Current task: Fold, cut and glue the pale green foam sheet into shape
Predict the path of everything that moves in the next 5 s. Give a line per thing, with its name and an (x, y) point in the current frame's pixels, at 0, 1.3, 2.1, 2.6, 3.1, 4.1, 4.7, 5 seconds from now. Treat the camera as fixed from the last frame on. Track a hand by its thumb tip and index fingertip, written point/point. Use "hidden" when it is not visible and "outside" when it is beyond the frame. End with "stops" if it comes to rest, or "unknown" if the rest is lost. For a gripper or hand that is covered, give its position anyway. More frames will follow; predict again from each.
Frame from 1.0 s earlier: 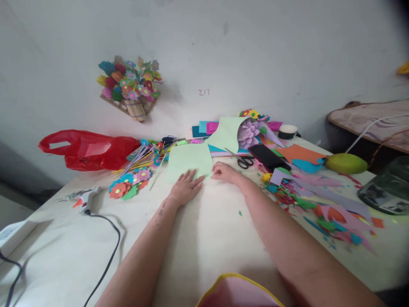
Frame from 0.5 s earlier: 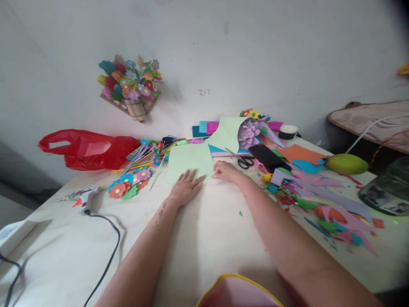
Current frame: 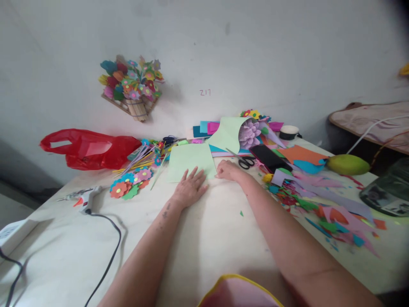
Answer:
left hand: (207, 188)/(207, 177) (211, 188)/(209, 178) (189, 180)/(183, 173) (189, 180)/(190, 173) (193, 180)/(194, 179) stops

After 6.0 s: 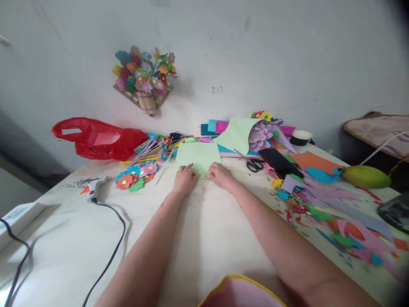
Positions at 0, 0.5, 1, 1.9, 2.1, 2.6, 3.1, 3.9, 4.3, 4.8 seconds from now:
left hand: (198, 176)/(197, 178) (200, 177)/(196, 178) (201, 175)/(195, 178) (208, 173)/(203, 165) stops
right hand: (207, 176)/(210, 177) (208, 176)/(211, 176) (212, 176)/(216, 178) (211, 176)/(216, 177) (213, 177)/(218, 178) (219, 177)/(224, 178) (223, 177)/(228, 178) (220, 166)/(216, 165) (211, 175)/(207, 174) (205, 177)/(204, 178)

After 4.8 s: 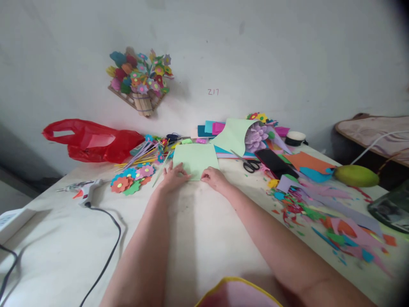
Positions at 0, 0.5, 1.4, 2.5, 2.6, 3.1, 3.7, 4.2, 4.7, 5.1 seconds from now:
pale green rectangular sheet: (195, 161) (195, 161) (204, 160) stops
left hand: (190, 176)/(186, 178) (186, 179)/(183, 181) (196, 179)/(193, 181) (186, 179)/(181, 182) (186, 179)/(180, 182) (185, 179)/(179, 183) (190, 175)/(187, 168) (195, 176)/(191, 167) (186, 177)/(182, 169) (185, 172)/(177, 164)
right hand: (202, 179)/(202, 180) (201, 179)/(201, 180) (202, 177)/(203, 179) (200, 178)/(204, 178) (200, 178)/(204, 179) (200, 178)/(204, 178) (199, 178)/(204, 178) (203, 178)/(204, 177) (212, 177)/(208, 177) (215, 177)/(209, 177)

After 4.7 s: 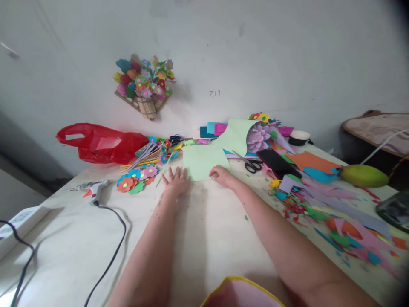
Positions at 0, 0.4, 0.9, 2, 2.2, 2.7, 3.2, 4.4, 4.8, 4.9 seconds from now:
pale green rectangular sheet: (205, 162) (205, 162) (204, 162) (203, 162) (206, 155) (209, 148) (210, 157) stops
thin pale green rolled stick: (164, 170) (164, 170) (164, 170) (164, 170) (164, 170) (164, 170) (164, 170) (170, 153) (172, 154) (168, 155)
left hand: (189, 178)/(184, 169) (188, 173)/(180, 164) (199, 175)/(191, 167) (198, 175)/(194, 166) (192, 167)/(189, 160) (197, 163)/(199, 167) (195, 164)/(193, 169) (167, 166)/(167, 165) (167, 166)/(169, 168) (166, 168)/(166, 165)
right hand: (214, 177)/(210, 177) (217, 177)/(211, 177) (220, 170)/(216, 169) (219, 166)/(221, 168) (219, 162)/(222, 166) (214, 160)/(214, 166) (222, 157)/(221, 157) (218, 163)/(219, 167) stops

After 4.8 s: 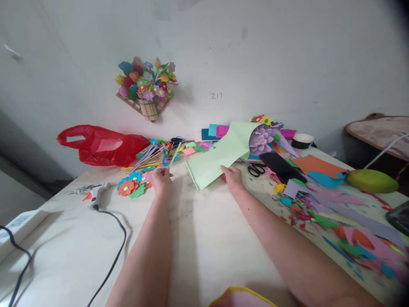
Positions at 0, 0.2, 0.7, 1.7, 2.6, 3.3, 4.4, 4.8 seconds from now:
pale green rectangular sheet: (213, 164) (213, 164) (211, 165) (211, 166) (217, 176) stops
white hot glue gun: (95, 191) (95, 191) (95, 191) (95, 191) (95, 191) (95, 191) (85, 185) (167, 153)
thin pale green rolled stick: (173, 157) (170, 158) (170, 158) (169, 170) stops
left hand: (168, 169)/(170, 171) (167, 171)/(167, 168) (166, 172)/(166, 169) (188, 175)/(186, 177) (190, 174)/(186, 173) (184, 172)/(180, 175) (95, 190)/(90, 194) (168, 161)/(168, 165)
right hand: (221, 166)/(222, 171) (221, 167)/(223, 172) (220, 168)/(222, 172) (216, 168)/(219, 179) (201, 187)/(201, 179) (197, 191)/(194, 183) (197, 192)/(193, 184) (197, 180)/(194, 176)

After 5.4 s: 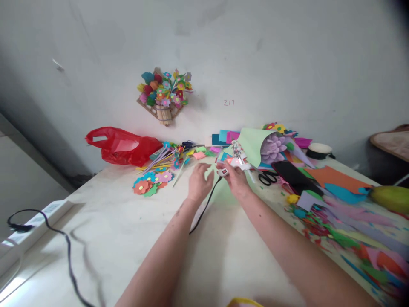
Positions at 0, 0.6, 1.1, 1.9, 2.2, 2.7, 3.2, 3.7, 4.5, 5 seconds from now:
white hot glue gun: (231, 164) (218, 157) (215, 162) (215, 163) (213, 163) stops
left hand: (211, 171)/(211, 166) (194, 181)/(195, 180) (191, 181)/(194, 179) (191, 186)/(195, 179) stops
right hand: (226, 162)/(224, 162) (212, 159)/(214, 160) (209, 166)/(211, 170) (207, 166)/(210, 172) (205, 166)/(209, 173) stops

